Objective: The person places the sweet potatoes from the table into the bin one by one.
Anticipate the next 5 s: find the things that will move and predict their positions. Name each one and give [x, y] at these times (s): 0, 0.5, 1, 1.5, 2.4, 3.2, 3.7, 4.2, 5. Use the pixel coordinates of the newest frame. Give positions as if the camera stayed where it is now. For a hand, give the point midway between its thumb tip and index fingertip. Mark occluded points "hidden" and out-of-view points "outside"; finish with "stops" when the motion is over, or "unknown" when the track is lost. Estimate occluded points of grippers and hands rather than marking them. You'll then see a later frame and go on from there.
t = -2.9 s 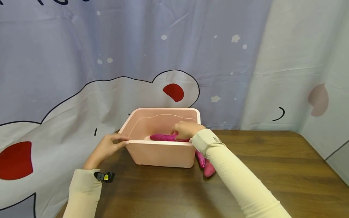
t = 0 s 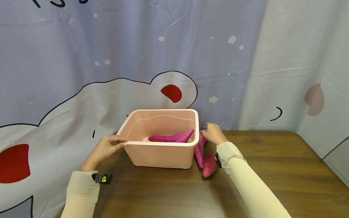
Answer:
long curved purple sweet potato: [200, 148] [200, 148] [200, 148] [199, 148] [200, 147] [200, 145] [201, 144] [202, 141] [204, 136]
right hand: [204, 126] [200, 138] [200, 142] [199, 144] [198, 146] [197, 144] [199, 142] [200, 138] [204, 132]

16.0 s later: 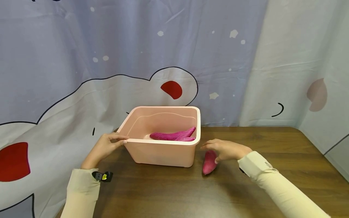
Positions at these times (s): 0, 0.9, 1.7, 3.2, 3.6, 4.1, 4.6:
short reddish sweet potato: [210, 162] [210, 163] [210, 163] [210, 162] [211, 161] [211, 159] [212, 155]
right hand: [208, 154] [208, 161] [209, 164] [209, 162] [210, 160] [210, 159] [212, 155]

